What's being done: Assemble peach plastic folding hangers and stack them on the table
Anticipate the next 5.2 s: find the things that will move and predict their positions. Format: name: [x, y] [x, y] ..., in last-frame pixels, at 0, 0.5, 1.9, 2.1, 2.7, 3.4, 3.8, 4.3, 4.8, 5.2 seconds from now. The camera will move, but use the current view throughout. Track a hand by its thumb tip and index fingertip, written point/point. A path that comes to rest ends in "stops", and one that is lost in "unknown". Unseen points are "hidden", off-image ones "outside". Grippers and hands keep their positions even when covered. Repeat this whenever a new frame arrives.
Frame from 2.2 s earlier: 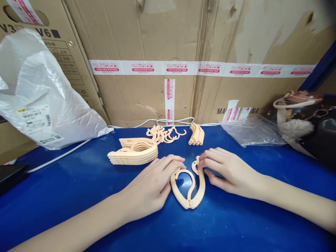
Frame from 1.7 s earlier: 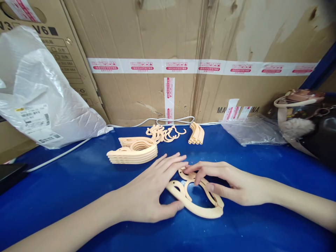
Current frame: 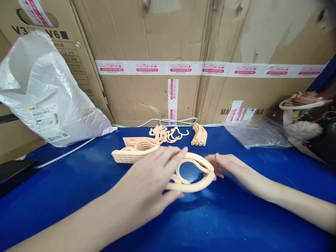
assembled peach folding hanger: [188, 172] [138, 140] stops
left hand: [175, 184]/[187, 152] [137, 150]/[140, 132] [121, 152]/[114, 148] [120, 154]/[118, 152] [124, 134]/[120, 131] [126, 138]/[127, 138] [127, 138]/[127, 139] [124, 134]/[124, 133] [180, 175]/[190, 161] [189, 193]/[198, 179]
right hand: [209, 159]/[202, 174] [202, 192]/[188, 170] [203, 192]/[188, 170] [203, 192]/[188, 170] [203, 192]/[187, 170] [202, 191]/[187, 170] [202, 191]/[188, 170] [202, 191]/[188, 170] [202, 171]/[192, 158] [196, 126]/[204, 124]

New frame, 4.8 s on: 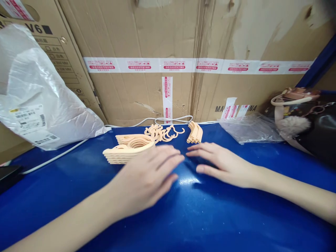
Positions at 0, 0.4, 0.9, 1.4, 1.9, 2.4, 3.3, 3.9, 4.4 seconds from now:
curved peach hanger arm: hidden [200, 133] [200, 132] [201, 132] [207, 134] [206, 186] [193, 174] [186, 177] [186, 177]
curved peach hanger arm: hidden hidden [203, 131] [204, 132] [209, 132] [204, 174] [192, 168] [185, 172] [185, 172]
left hand: [174, 174]/[184, 160] [184, 192]/[193, 177] [183, 192]/[192, 176] [184, 192]/[193, 177] [184, 191]/[193, 173] [178, 173]/[182, 170] [180, 175]/[180, 170] [176, 180]/[172, 177] [177, 183]/[172, 178]
right hand: [197, 170]/[187, 157] [191, 125]/[200, 122] [198, 126]/[199, 124] [199, 127]/[200, 126] [201, 127]/[199, 125] [194, 177]/[188, 175] [201, 182]/[196, 172] [201, 184]/[197, 176] [201, 185]/[199, 177]

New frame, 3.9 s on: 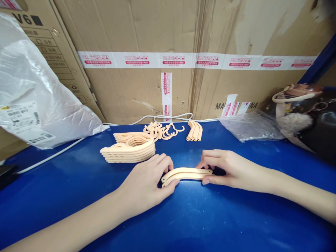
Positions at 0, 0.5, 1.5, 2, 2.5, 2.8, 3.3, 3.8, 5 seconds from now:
peach hanger hook: [178, 129] [178, 129] [176, 125] [180, 142] [191, 155] [191, 154] [193, 154] [193, 154] [196, 156]
small notched peach hanger tip: hidden hidden hidden hidden hidden hidden hidden [159, 112] [171, 155]
small notched peach hanger tip: hidden hidden hidden hidden hidden hidden hidden [155, 122] [183, 150]
left hand: [176, 179]/[172, 176] [176, 182]/[172, 177] [175, 181]/[171, 177] [187, 193]/[176, 174] [149, 112]/[145, 116] [153, 124]/[149, 123] [154, 126]/[152, 126] [166, 107]/[162, 106] [179, 172]/[181, 159]
right hand: [202, 183]/[198, 175] [202, 184]/[199, 176] [179, 130]/[181, 128] [191, 149]/[189, 150] [205, 164]/[202, 165] [197, 163]/[202, 164] [196, 163]/[202, 164] [197, 163]/[203, 164] [197, 160]/[190, 156]

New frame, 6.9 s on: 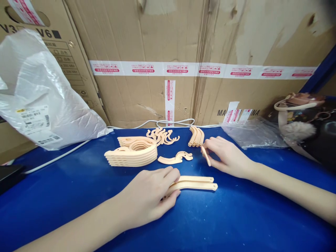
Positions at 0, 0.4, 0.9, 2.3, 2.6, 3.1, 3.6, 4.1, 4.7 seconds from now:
curved peach hanger arm: [189, 185] [195, 190] [199, 193] [165, 169] [168, 171] stops
peach hanger hook: [206, 155] [203, 148] [204, 149] [196, 146] [193, 148] [194, 149] [196, 149] stops
left hand: [177, 191]/[174, 192] [180, 191]/[176, 193] [184, 167]/[180, 172] [178, 171]/[183, 170] [181, 174]/[180, 181] [182, 175]/[180, 179] [181, 175]/[182, 179] [181, 175]/[182, 176] [182, 178]/[179, 179]
right hand: [203, 156]/[205, 157] [197, 159]/[200, 161] [197, 162]/[199, 163] [191, 154]/[189, 145] [191, 159]/[185, 144] [192, 159]/[185, 139] [191, 159]/[184, 138] [193, 157]/[186, 137] [192, 158]/[186, 140]

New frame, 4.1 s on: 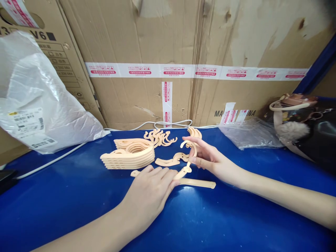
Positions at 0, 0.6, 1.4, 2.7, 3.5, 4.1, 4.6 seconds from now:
curved peach hanger arm: [165, 175] [165, 176] [163, 179] [156, 203] [163, 195] [166, 191] [156, 192]
curved peach hanger arm: [189, 182] [189, 182] [186, 180] [197, 177] [197, 181] [197, 186] [201, 186]
peach hanger hook: [194, 150] [195, 152] [177, 150] [182, 157] [175, 155] [180, 156] [184, 160]
left hand: [177, 178]/[179, 179] [178, 180]/[176, 181] [178, 173]/[179, 175] [184, 173]/[185, 174] [187, 178]/[185, 186] [184, 175]/[182, 192] [181, 182]/[174, 201]
right hand: [189, 159]/[183, 139] [188, 160]/[183, 142] [186, 182]/[183, 181] [194, 182]/[184, 175] [195, 183]/[182, 178] [193, 187]/[184, 185] [194, 188]/[190, 192]

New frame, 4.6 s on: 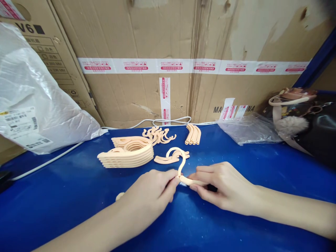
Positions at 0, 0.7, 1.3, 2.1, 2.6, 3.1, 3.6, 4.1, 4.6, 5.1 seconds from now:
curved peach hanger arm: [155, 190] [157, 187] [189, 190] [202, 177] [201, 182] [201, 175] [199, 180] stops
curved peach hanger arm: [201, 183] [194, 163] [197, 149] [198, 151] [202, 147] [202, 145] [199, 150] stops
peach hanger hook: [183, 157] [186, 161] [195, 151] [197, 155] [198, 158] [198, 154] [195, 159] stops
small notched peach hanger tip: [165, 161] [165, 161] [165, 161] [173, 167] [170, 166] [176, 173] [176, 183] stops
small notched peach hanger tip: [180, 153] [180, 153] [180, 153] [175, 159] [177, 159] [174, 161] stops
left hand: [180, 179]/[173, 198] [181, 184]/[173, 197] [185, 191]/[189, 190] [161, 177]/[176, 169] [173, 169]/[174, 168] [177, 175]/[178, 182] [185, 184]/[178, 186] [183, 183]/[176, 185] [183, 184]/[174, 188] [182, 181]/[173, 183]
right hand: [194, 185]/[190, 189] [194, 175]/[189, 164] [206, 157]/[199, 158] [197, 183]/[201, 178] [196, 186]/[194, 180] [197, 179]/[192, 176] [197, 185]/[187, 180] [195, 185]/[189, 181] [197, 186]/[185, 179] [195, 184]/[186, 180]

